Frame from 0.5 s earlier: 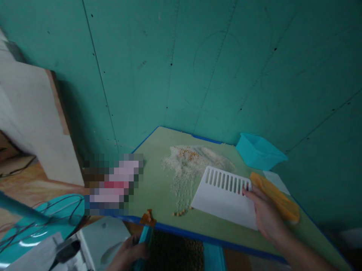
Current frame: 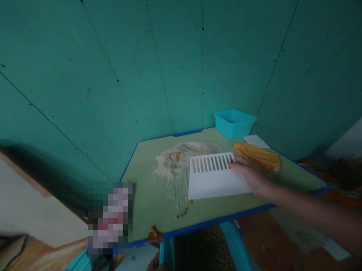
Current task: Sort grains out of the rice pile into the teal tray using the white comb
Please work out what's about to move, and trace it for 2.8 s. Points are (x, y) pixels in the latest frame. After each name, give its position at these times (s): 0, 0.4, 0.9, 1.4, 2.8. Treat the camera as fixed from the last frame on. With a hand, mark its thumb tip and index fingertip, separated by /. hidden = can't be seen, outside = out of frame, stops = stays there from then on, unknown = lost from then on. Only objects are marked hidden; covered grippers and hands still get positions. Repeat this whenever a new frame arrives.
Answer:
white slotted comb: (216, 176) (216, 178) (216, 191) (211, 184) (196, 192)
small cluster of yellow grains: (183, 213) (183, 213) (183, 213) (183, 213) (183, 224)
right hand: (229, 165)/(228, 166) (228, 166)/(226, 166) (227, 174)/(226, 173) (223, 170)/(223, 171) (210, 176)/(209, 176)

